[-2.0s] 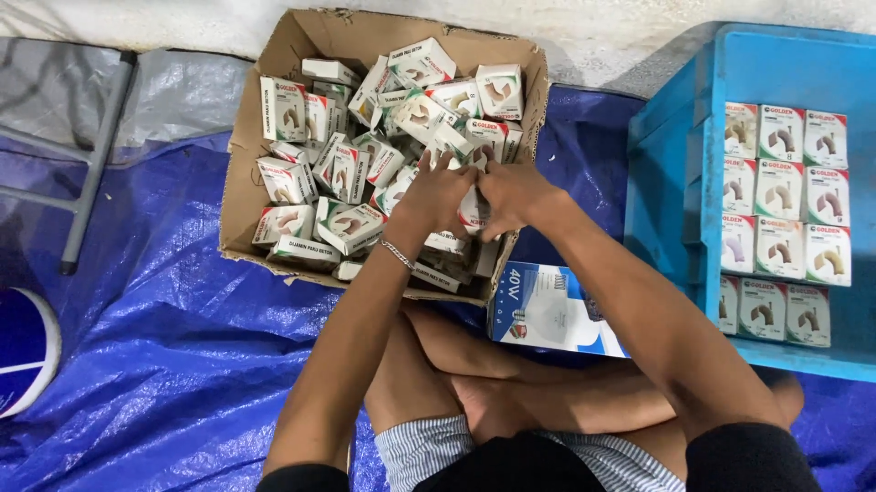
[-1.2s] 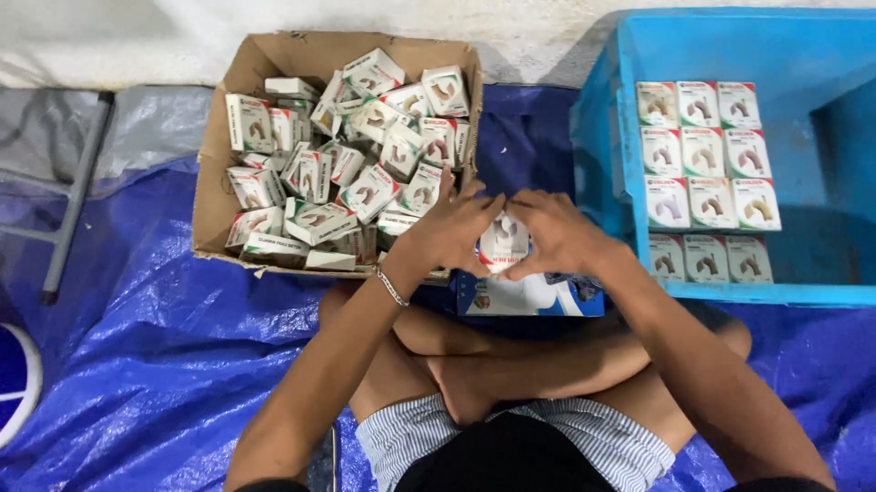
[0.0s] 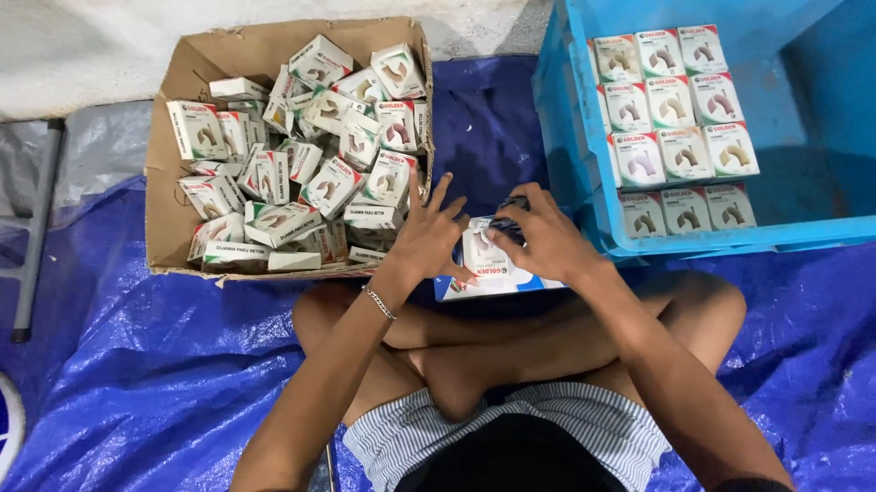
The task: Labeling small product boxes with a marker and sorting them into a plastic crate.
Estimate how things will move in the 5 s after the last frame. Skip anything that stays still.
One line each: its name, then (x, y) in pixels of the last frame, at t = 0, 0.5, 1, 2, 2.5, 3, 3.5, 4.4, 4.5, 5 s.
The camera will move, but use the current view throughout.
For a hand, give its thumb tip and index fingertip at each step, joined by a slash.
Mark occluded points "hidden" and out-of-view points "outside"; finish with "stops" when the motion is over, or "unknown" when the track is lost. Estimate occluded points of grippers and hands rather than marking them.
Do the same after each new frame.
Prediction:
dark blue-grey cloth: (509, 223) (484, 254) (504, 220) (484, 257) (497, 228) (515, 248) (501, 269) (516, 240) (511, 227) (509, 265)
right hand: (493, 233)/(498, 219) (472, 266)/(468, 242) (492, 226)/(506, 200) (468, 270)/(478, 249) (484, 227)/(493, 216) (499, 250)/(514, 239) (483, 278)/(496, 261) (501, 243)/(521, 232) (497, 227)/(512, 216) (498, 268)/(508, 255)

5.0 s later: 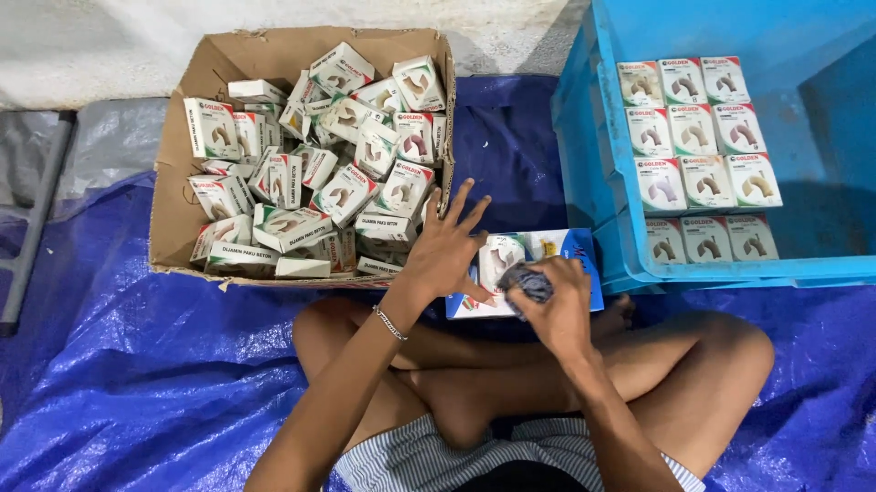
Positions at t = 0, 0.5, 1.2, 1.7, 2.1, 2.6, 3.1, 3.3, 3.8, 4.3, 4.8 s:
dark blue-grey cloth: (527, 283) (498, 269) (499, 271) (515, 241) (525, 286) (498, 268) (540, 240) (541, 264) (536, 249) (543, 297) (541, 265)
left hand: (489, 299)/(485, 238) (488, 296)/(483, 238) (486, 297)/(480, 238) (489, 298)/(486, 239) (487, 300)/(481, 239) (486, 296)/(467, 256) (486, 300)/(487, 239) stops
right hand: (513, 286)/(525, 272) (490, 273)/(497, 257) (486, 279)/(496, 261) (504, 246)/(512, 228) (505, 292)/(519, 278) (482, 278)/(493, 259) (530, 228)/(542, 212) (537, 248)/(541, 249) (533, 234)/(541, 229) (525, 287)/(535, 290) (523, 249)/(531, 254)

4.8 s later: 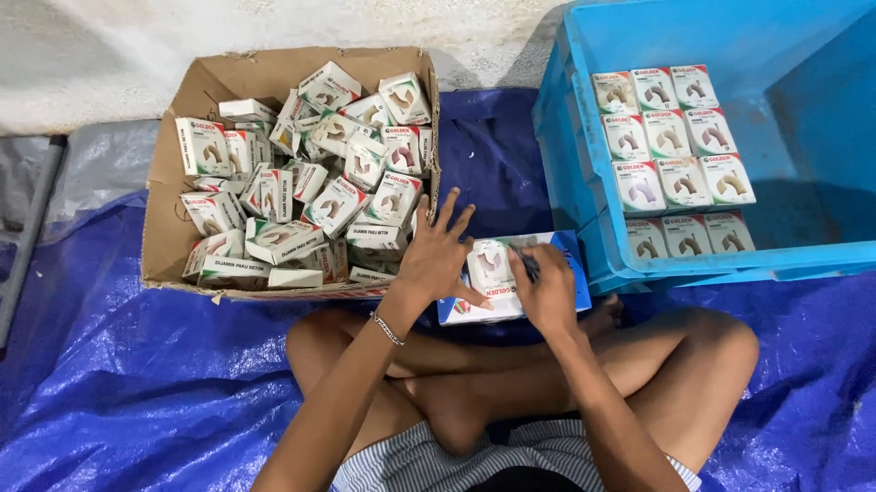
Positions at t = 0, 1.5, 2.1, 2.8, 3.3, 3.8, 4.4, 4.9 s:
dark blue-grey cloth: (528, 267) (540, 259) (547, 293) (540, 273) (538, 274) (541, 312) (536, 272) (542, 291)
left hand: (486, 305)/(470, 245) (506, 300)/(481, 253) (519, 299)/(475, 279) (496, 315)/(480, 247) (498, 313)/(481, 247) (501, 313)/(479, 247) (504, 313)/(478, 245) (518, 302)/(466, 273)
right hand: (510, 251)/(518, 256) (516, 244)/(523, 245) (530, 273)/(532, 274) (519, 252)/(526, 257) (516, 259)/(521, 262) (519, 292)/(527, 301) (514, 257)/(522, 267) (523, 271)/(529, 274)

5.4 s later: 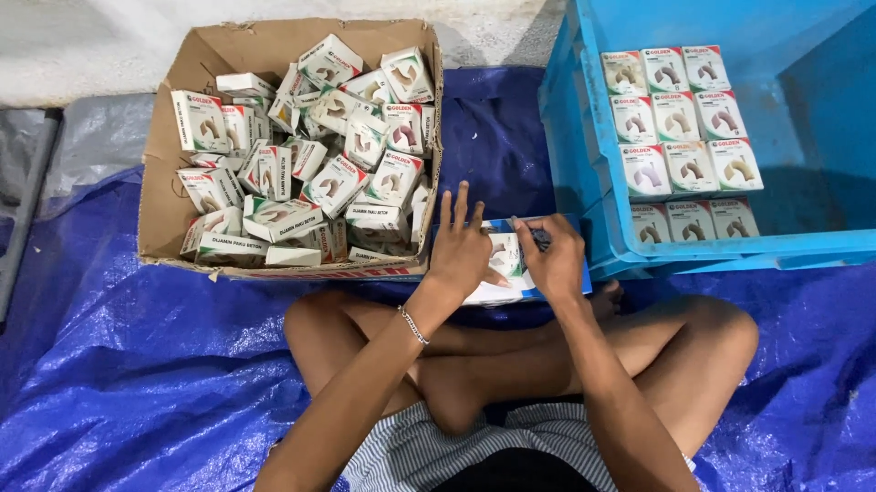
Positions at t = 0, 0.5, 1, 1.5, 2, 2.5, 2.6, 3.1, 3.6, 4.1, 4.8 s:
dark blue-grey cloth: (538, 239) (539, 266) (540, 290) (539, 250) (537, 274) (532, 240) (532, 240) (542, 284) (540, 271) (537, 261) (537, 246)
left hand: (504, 283)/(479, 235) (508, 285)/(480, 238) (510, 278)/(477, 237) (510, 257)/(470, 255) (501, 295)/(484, 227) (502, 295)/(483, 226) (502, 295)/(482, 226) (518, 285)/(460, 259) (480, 275)/(471, 239) (496, 290)/(475, 233) (482, 302)/(467, 228)
right hand: (515, 222)/(524, 227) (517, 249)/(523, 258) (522, 267)/(526, 278) (529, 228)/(528, 236) (518, 252)/(522, 260) (515, 224)/(520, 230) (518, 223)/(519, 231) (535, 265)/(535, 271) (517, 255)/(523, 261) (530, 241)/(534, 246) (525, 231)/(533, 233)

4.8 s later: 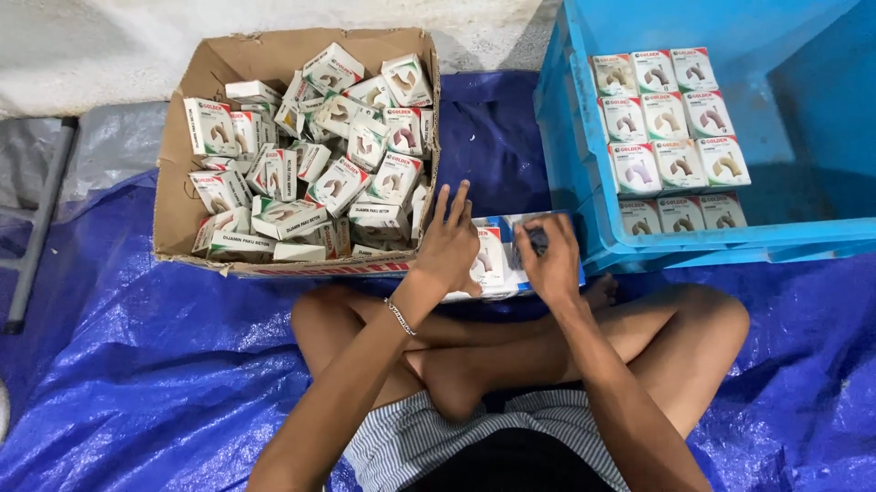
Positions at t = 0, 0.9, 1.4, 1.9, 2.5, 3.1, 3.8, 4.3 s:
small white Golden product box: (487, 257) (569, 187) (670, 170) (669, 198) (664, 219) (657, 220) (650, 221) (660, 228)
dark blue-grey cloth: (532, 242) (517, 256) stops
left hand: (480, 295)/(465, 224) (558, 236)/(543, 145) (652, 215)/(641, 128) (635, 216)/(636, 186) (630, 203)/(636, 198) (624, 206)/(625, 205) (622, 226)/(620, 223) (633, 202)/(630, 208)
right hand: (520, 226)/(527, 228) (593, 230)/(582, 139) (696, 200)/(687, 124) (700, 218)/(670, 171) (688, 216)/(663, 198) (665, 241)/(651, 198) (656, 217)/(665, 203) (647, 220)/(654, 220)

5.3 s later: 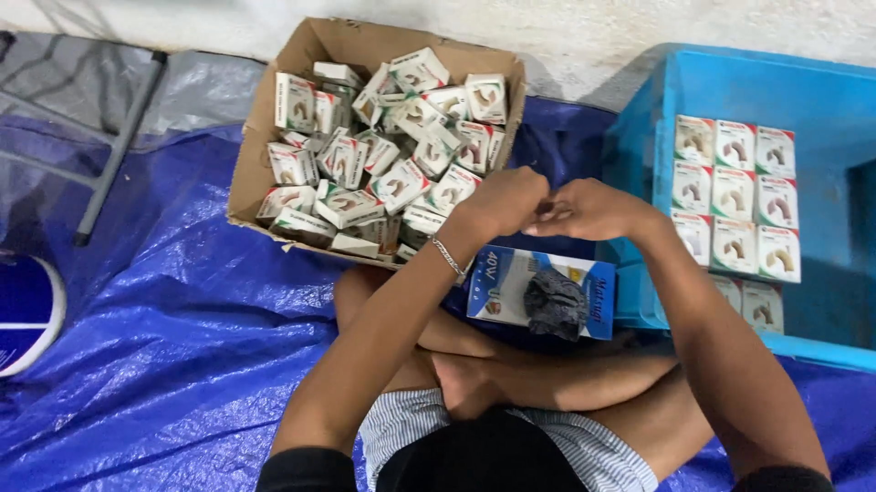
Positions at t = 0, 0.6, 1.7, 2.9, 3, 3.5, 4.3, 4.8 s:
dark blue-grey cloth: (556, 302) (556, 302) (556, 302) (552, 297) (553, 300) (571, 279) (559, 283) (564, 296)
small white Golden product box: (400, 184) (429, 191) (432, 196) (518, 279) (519, 279) (536, 293) stops
left hand: (530, 216)/(530, 214) (417, 192)/(416, 190) (429, 169)/(422, 176) (498, 283)/(518, 244) (502, 282)/(518, 245) (516, 315)/(531, 252) (514, 315)/(524, 256) (520, 313)/(524, 257)
right hand: (521, 240)/(533, 225) (437, 196)/(424, 182) (427, 158)/(456, 157) (535, 323)/(545, 262) (546, 309)/(544, 273) (568, 287)/(567, 259) (550, 281)/(555, 262) (551, 296)/(554, 276)

